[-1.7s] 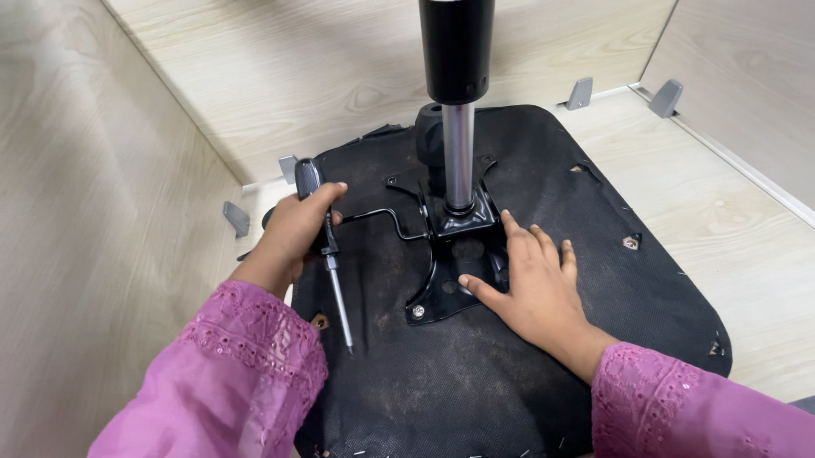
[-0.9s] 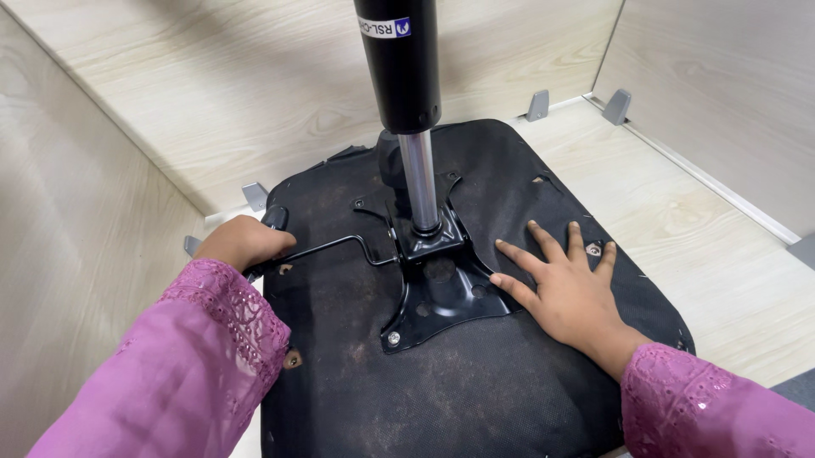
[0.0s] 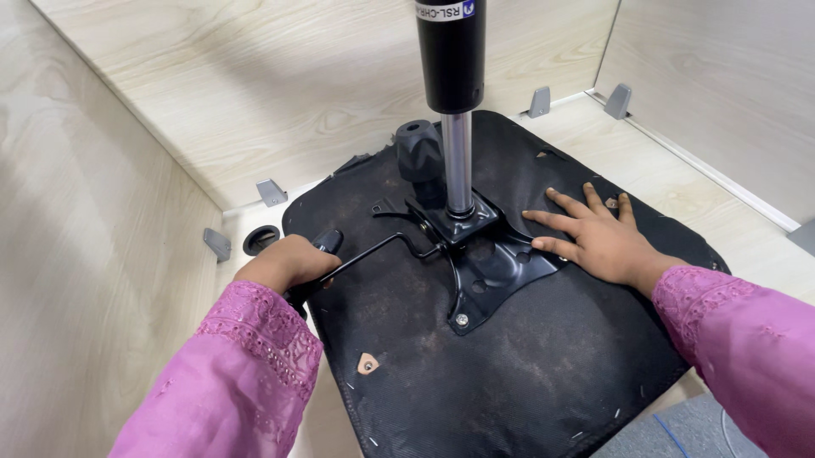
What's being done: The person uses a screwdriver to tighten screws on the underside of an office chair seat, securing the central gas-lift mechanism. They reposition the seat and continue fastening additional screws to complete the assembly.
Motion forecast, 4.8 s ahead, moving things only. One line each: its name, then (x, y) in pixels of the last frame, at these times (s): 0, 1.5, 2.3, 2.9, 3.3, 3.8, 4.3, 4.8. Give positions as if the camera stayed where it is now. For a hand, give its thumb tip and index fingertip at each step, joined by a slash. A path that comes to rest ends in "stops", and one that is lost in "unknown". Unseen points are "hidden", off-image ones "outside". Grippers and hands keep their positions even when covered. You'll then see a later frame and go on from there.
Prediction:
black-handled screwdriver: (312, 261) (332, 255) (337, 251) (342, 249) (342, 248) (351, 224) (425, 239) (583, 164)
left hand: (332, 271)/(322, 283) (347, 268)/(326, 257) (350, 268)/(329, 260) (368, 273)/(329, 264) (370, 270)/(333, 274) (374, 227)/(356, 217) (454, 254)/(418, 230) (447, 262)/(431, 267)
right hand: (536, 249)/(527, 218) (453, 254)/(491, 188) (447, 203)/(450, 166) (442, 194)/(456, 181) (452, 201)/(459, 182) (464, 209)/(474, 200) (473, 208)/(461, 220) (671, 142)/(652, 170)

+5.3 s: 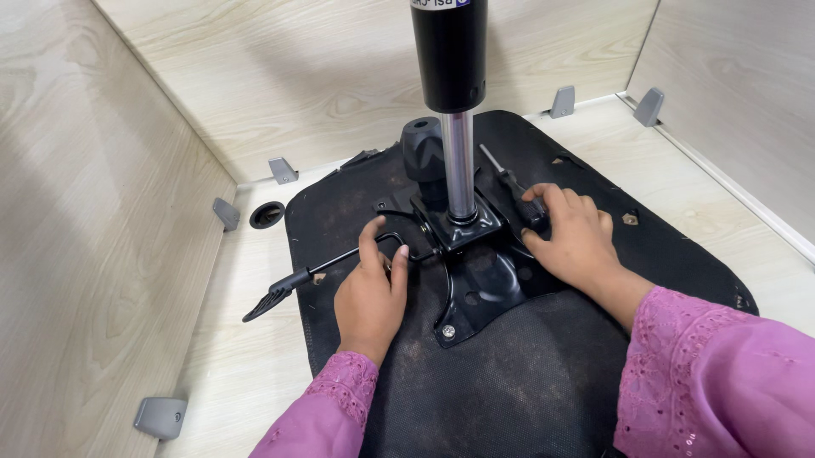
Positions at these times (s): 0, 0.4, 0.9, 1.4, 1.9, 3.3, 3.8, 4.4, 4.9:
black-handled screwdriver: (516, 191) (501, 193) (498, 190) (499, 191) (500, 190) (505, 195) (508, 187) (517, 188) (519, 182)
silver screw with washer: hidden hidden hidden hidden hidden (382, 277) (371, 225) (362, 188) (367, 195)
left hand: (403, 251)/(377, 223) (389, 237)/(380, 239) (388, 237)/(384, 244) (389, 245)/(387, 234) (400, 259)/(400, 245) (392, 284)/(385, 279) (369, 236)/(367, 202) (364, 195)/(357, 185) (366, 198)/(368, 189)
right hand: (527, 238)/(532, 201) (481, 240)/(504, 214) (504, 217)/(500, 212) (505, 217)/(501, 213) (505, 218)/(500, 209) (521, 228)/(512, 206) (540, 201)/(530, 192) (533, 210)/(543, 195) (537, 206)/(541, 192)

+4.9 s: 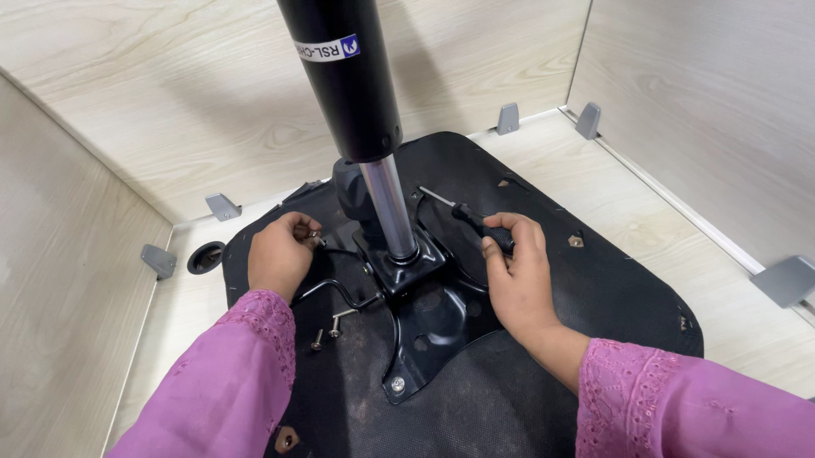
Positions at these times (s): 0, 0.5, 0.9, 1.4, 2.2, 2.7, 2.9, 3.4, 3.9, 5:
black-handled screwdriver: (467, 218) (469, 218) (467, 219) (468, 218) (471, 216) (471, 215) (473, 215) (474, 215) (418, 112) (307, 156)
left hand: (314, 242)/(315, 231) (319, 243)/(314, 239) (319, 240)/(322, 233) (322, 240)/(317, 239) (304, 249)/(312, 237) (311, 254)/(319, 234) (311, 258)/(319, 235) (311, 255)/(320, 235) (322, 249)/(312, 232) (335, 229)/(317, 211)
right hand: (487, 241)/(490, 225) (488, 242)/(492, 228) (484, 247)/(490, 231) (481, 247)/(489, 232) (490, 239)/(496, 223) (492, 238)/(496, 223) (494, 238)/(497, 223) (497, 237)/(501, 222) (433, 87)/(448, 67) (289, 115)/(285, 81)

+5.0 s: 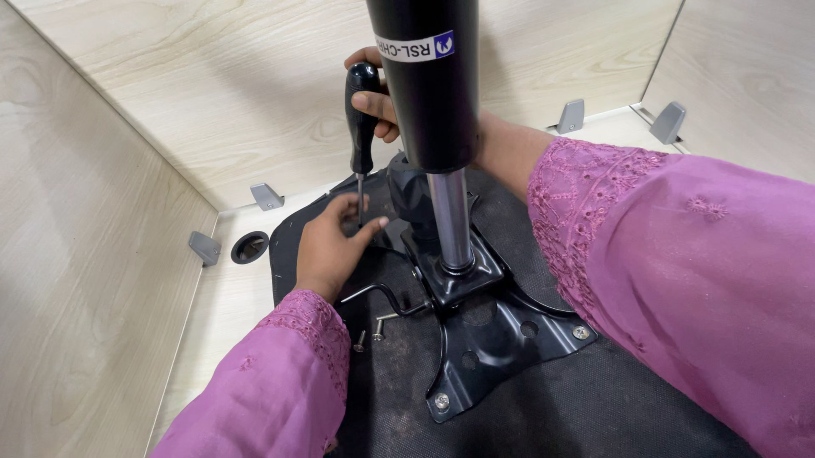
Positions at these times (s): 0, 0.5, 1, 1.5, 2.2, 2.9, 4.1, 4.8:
black-handled screwdriver: (362, 146) (297, 178) (324, 221) (336, 266) (331, 288) (306, 313) (260, 372) (263, 386)
silver screw with washer: (362, 230) (358, 247) stops
left hand: (382, 222)/(364, 203) (307, 197)/(318, 208) (321, 236)/(329, 252) (330, 265)/(333, 283) (337, 280)/(333, 289) (336, 287)/(331, 292) (317, 317)/(301, 276) (299, 260)/(285, 245)
right hand: (350, 104)/(347, 66) (457, 153)/(454, 120) (422, 351)/(480, 238) (432, 334)/(480, 236) (437, 336)/(481, 234) (448, 336)/(479, 235) (454, 330)/(481, 233) (456, 337)/(488, 242)

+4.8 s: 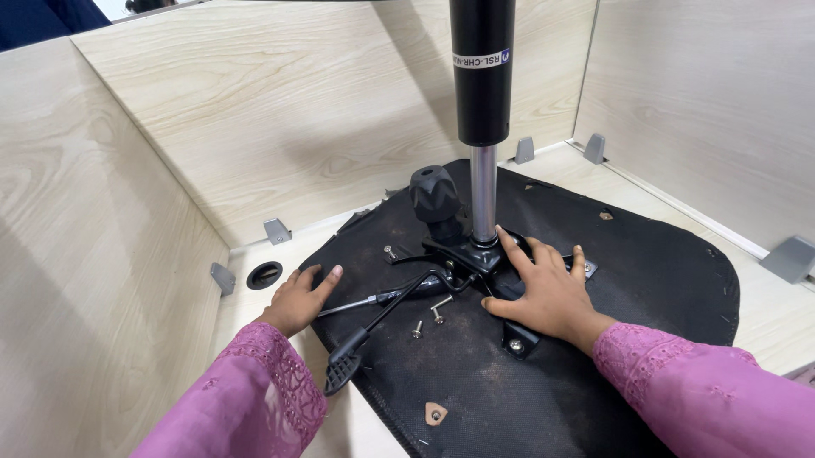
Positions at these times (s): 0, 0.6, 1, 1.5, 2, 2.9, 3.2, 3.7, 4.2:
black office chair seat with gas lift: (507, 288) (513, 290) (514, 281) (523, 267) (527, 267) (523, 260) (526, 255) (516, 252) (512, 251)
black-handled screwdriver: (386, 296) (386, 296) (386, 296) (386, 296) (386, 296) (386, 296) (386, 296) (386, 296) (443, 321)
left hand: (339, 271)/(315, 268) (319, 272)/(314, 262) (319, 283)/(308, 255) (322, 311)/(313, 280) (356, 256)/(342, 263) (347, 291)/(334, 313) (348, 299)/(331, 314) (381, 272)/(364, 244) (415, 306)/(396, 268)
right hand: (488, 307)/(501, 229) (493, 301)/(510, 232) (501, 289)/(514, 224) (522, 284)/(524, 215) (522, 284)/(523, 219) (526, 278)/(512, 216) (532, 271)/(514, 212) (515, 267)/(510, 219) (470, 350)/(480, 340)

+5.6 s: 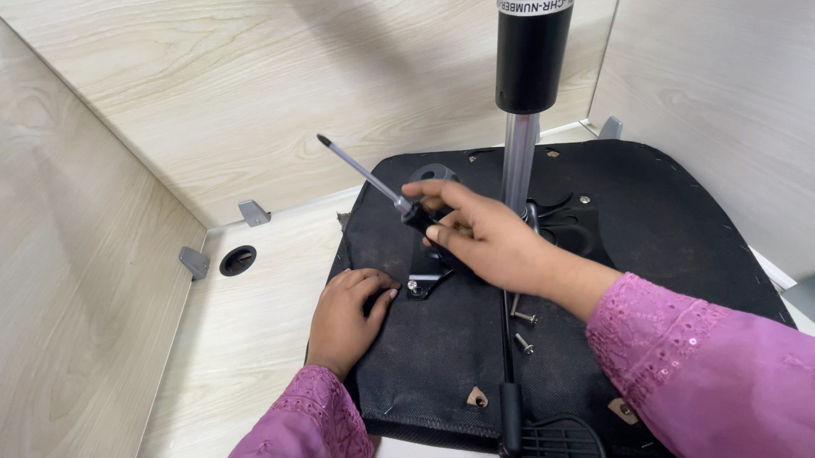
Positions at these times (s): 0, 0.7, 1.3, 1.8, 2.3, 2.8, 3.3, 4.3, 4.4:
black-handled screwdriver: (410, 211) (456, 213) (455, 195) (411, 205) (402, 197) (401, 210) (409, 201) (401, 198) (395, 201)
left hand: (391, 292)/(391, 287) (417, 293)/(408, 277) (416, 288)/(412, 278) (410, 286)/(407, 281) (413, 286)/(402, 284) (419, 292)/(408, 285) (418, 289)/(411, 281) stops
right hand: (431, 237)/(408, 198) (474, 227)/(443, 182) (439, 183)/(449, 105) (382, 202)/(375, 119) (375, 177)/(379, 92) (385, 191)/(361, 132) (395, 180)/(378, 118) (377, 142)/(375, 130) (379, 138)/(362, 125)

